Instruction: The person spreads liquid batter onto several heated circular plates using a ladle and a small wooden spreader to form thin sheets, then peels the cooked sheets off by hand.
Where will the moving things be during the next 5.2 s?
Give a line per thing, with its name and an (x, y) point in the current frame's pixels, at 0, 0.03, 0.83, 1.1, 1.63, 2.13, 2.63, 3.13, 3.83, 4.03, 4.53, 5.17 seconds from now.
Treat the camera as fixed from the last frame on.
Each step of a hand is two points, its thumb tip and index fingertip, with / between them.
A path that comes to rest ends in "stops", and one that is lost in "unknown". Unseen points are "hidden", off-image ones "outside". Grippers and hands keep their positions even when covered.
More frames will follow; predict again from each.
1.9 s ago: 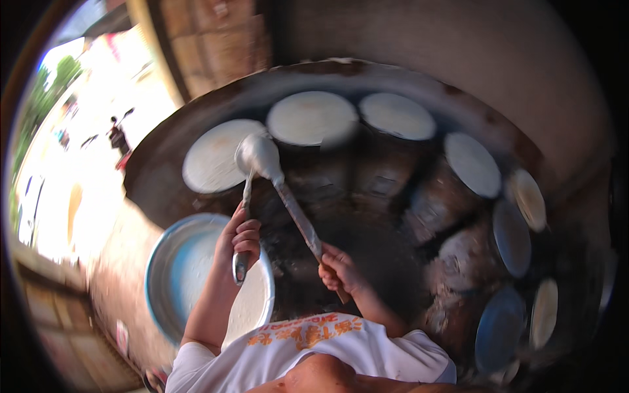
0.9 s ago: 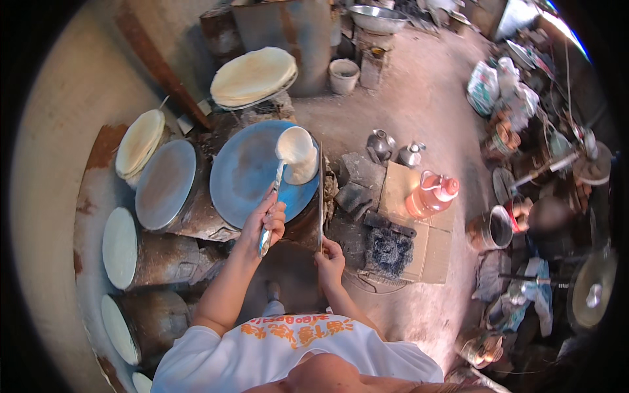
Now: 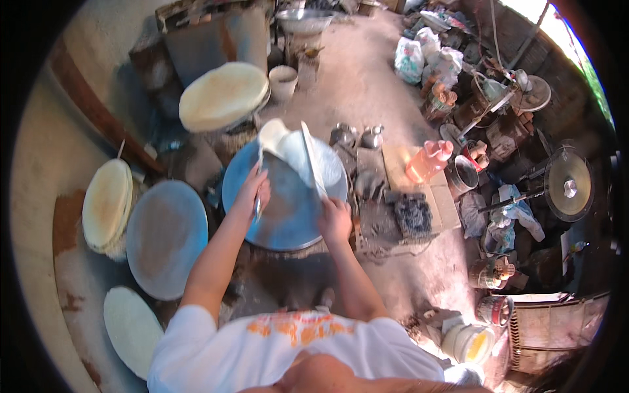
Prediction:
metal ladle: (260, 162) (253, 165) (227, 194) (233, 226) (244, 220) (236, 246) (250, 271) (275, 262) (198, 290) (198, 292) (243, 257) (279, 213)
long flat wooden spreader: (316, 172) (319, 171) (307, 172) (282, 174) (273, 176) (276, 189) (293, 187) (311, 205) (287, 244) (301, 234) (317, 201) (358, 210)
left hand: (267, 173)/(265, 163) (261, 175)/(259, 163) (227, 228)/(225, 207) (253, 250)/(234, 235) (270, 238)/(246, 227) (269, 257)/(239, 254) (282, 285)/(253, 278) (300, 283)/(275, 268) (205, 310)/(204, 294) (211, 317)/(201, 290) (253, 287)/(244, 258) (274, 237)/(276, 215)
right hand: (329, 219)/(327, 204) (332, 221)/(329, 207) (328, 208)/(322, 197) (311, 197)/(303, 190) (305, 186)/(294, 184) (314, 186)/(305, 187) (329, 174)/(319, 173) (359, 203)/(349, 202) (286, 273)/(288, 261) (294, 257)/(296, 246) (333, 240)/(332, 228) (370, 245)/(370, 231)

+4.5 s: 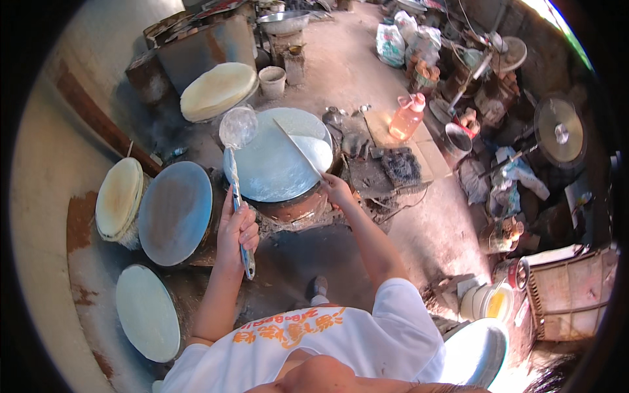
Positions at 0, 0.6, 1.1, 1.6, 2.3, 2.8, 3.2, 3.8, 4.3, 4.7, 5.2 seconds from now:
metal ladle: (234, 182) (265, 151) (263, 143) (274, 175) (154, 189) (168, 200) (159, 200) (142, 233) (134, 243) (140, 259) (141, 270)
long flat wooden spreader: (305, 159) (342, 163) (313, 161) (267, 162) (244, 213) (207, 204) (198, 190) (183, 190) (171, 188) (166, 211) (164, 194)
left hand: (242, 208)/(236, 187) (261, 169)/(263, 155) (266, 144)/(262, 145) (270, 174)/(267, 186) (151, 195)/(148, 208) (168, 206)/(167, 208) (167, 208)/(162, 198) (150, 235)/(144, 226) (142, 248)/(138, 243) (151, 256)/(139, 258) (156, 267)/(142, 272)
right hand: (323, 192)/(321, 183) (358, 194)/(357, 180) (333, 180)/(330, 170) (293, 199)/(294, 188) (273, 248)/(273, 237) (218, 226)/(215, 210) (214, 220)/(210, 211) (207, 213)/(201, 207) (205, 201)/(197, 198) (195, 192)/(186, 194) (188, 178)/(181, 181)

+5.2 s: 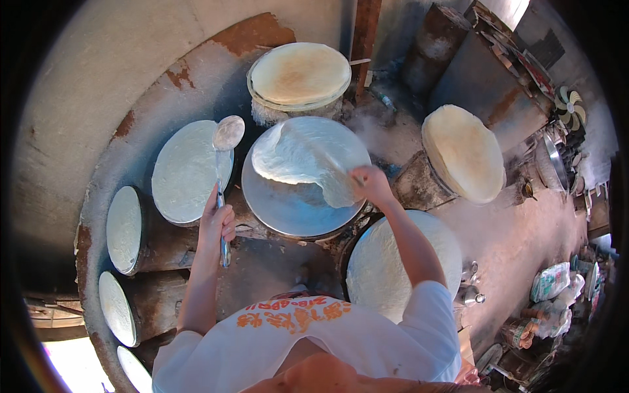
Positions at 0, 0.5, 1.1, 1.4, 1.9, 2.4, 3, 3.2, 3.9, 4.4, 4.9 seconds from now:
metal ladle: (219, 185) (214, 197) (247, 240) (160, 228) (115, 235) (159, 245) (255, 248) (262, 232) (283, 264) (155, 315) outside
long flat wooden spreader: (324, 157) (294, 178) (319, 204) (255, 209) (274, 229) (318, 240) (346, 235) (336, 228) (302, 236) (213, 312) (164, 352)
left hand: (230, 208)/(219, 183) (223, 225)/(210, 201) (248, 262)/(242, 234) (191, 234)/(189, 198) (151, 244)/(154, 209) (194, 253)/(196, 213) (260, 249)/(265, 211) (269, 228)/(276, 201) (287, 242)/(283, 241) (190, 300)/(193, 315) outside
right hand: (355, 183)/(349, 174) (350, 189)/(340, 180) (365, 239)/(358, 227) (265, 240)/(270, 231) (263, 245)/(271, 237) (314, 264)/(319, 253) (342, 263)/(346, 250) (344, 264)/(348, 255) (308, 266)/(309, 258) (333, 258)/(330, 249) (190, 348)/(180, 341)

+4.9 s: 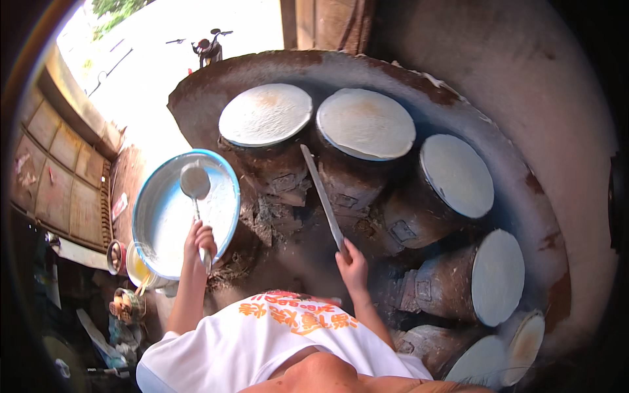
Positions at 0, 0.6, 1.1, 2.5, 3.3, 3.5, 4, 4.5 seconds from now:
metal ladle: (197, 211) (215, 158) (215, 158) hidden hidden hidden hidden hidden
long flat wooden spreader: (325, 201) (248, 131) (246, 90) (405, 119) (450, 139) (448, 124) (477, 119) (507, 383)
thin round cooked sheet: (265, 115) (255, 104) (255, 88) (367, 112) (391, 102) (401, 95) (440, 82) (521, 327)
thin round cooked sheet: (366, 124) (366, 124) (366, 124) hidden (374, 115) (384, 106) (419, 85) (501, 305)
left hand: (198, 220)/(195, 232) (241, 151)/(242, 147) (237, 127)/(238, 123) (340, 153)/(344, 148) (358, 112)/(361, 109) (368, 91)/(371, 88) (436, 56)/(437, 51) (549, 285)/(552, 283)
right hand: (338, 253)/(346, 240) (290, 141)/(285, 136) (286, 107)/(285, 105) (394, 157)/(389, 152) (433, 159)/(430, 155) (435, 140)/(431, 144) (459, 134)/(449, 135) (471, 359)/(468, 371)

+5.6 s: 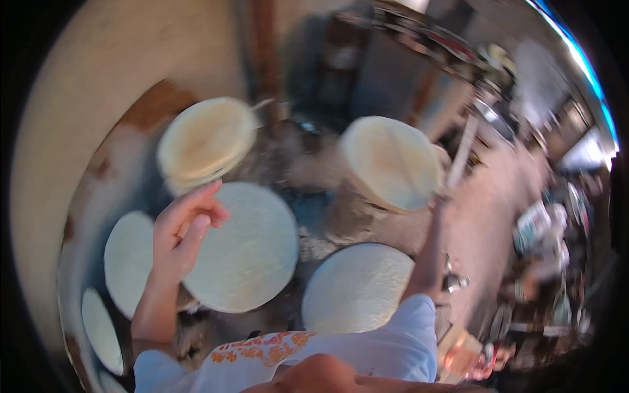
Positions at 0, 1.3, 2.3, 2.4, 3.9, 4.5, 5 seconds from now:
metal ladle: hidden outside hidden hidden outside (108, 390) outside
long flat wooden spreader: (460, 157) outside hidden hidden (130, 381) (109, 381) (112, 379)
left hand: (213, 223)/(216, 180) outside unknown
right hand: (434, 192)/(437, 197) outside unknown

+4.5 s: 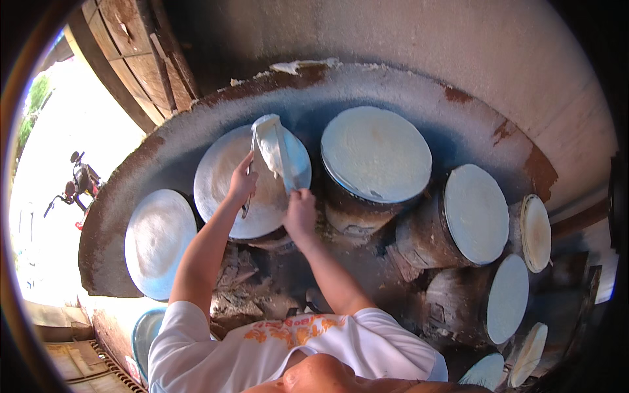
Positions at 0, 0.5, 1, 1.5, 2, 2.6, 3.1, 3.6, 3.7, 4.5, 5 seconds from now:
metal ladle: (252, 159) (222, 167) (197, 198) (196, 199) (197, 210) (198, 241) (224, 250) (241, 253) (197, 245) (145, 295) (181, 252)
long flat wooden spreader: (287, 169) (292, 173) (264, 157) (240, 166) (239, 177) (248, 188) (245, 181) (272, 208) (263, 203) (245, 250) (257, 241)
left hand: (256, 173)/(251, 151) (221, 189)/(220, 167) (201, 207)/(201, 194) (196, 217)/(197, 225) (211, 223)/(193, 212) (217, 249)/(196, 240) (244, 266)/(221, 251) (259, 280)/(239, 257) (217, 274)/(197, 248) (159, 316)/(149, 286) (191, 281)/(182, 252)
right hand: (297, 209)/(296, 196) (294, 214)/(294, 202) (283, 191)/(281, 180) (258, 184)/(258, 184) (269, 181)/(266, 179) (286, 172)/(275, 171) (287, 169)/(273, 168) (316, 217)/(305, 210) (277, 233)/(273, 225) (250, 270)/(253, 259) (284, 242)/(284, 231)

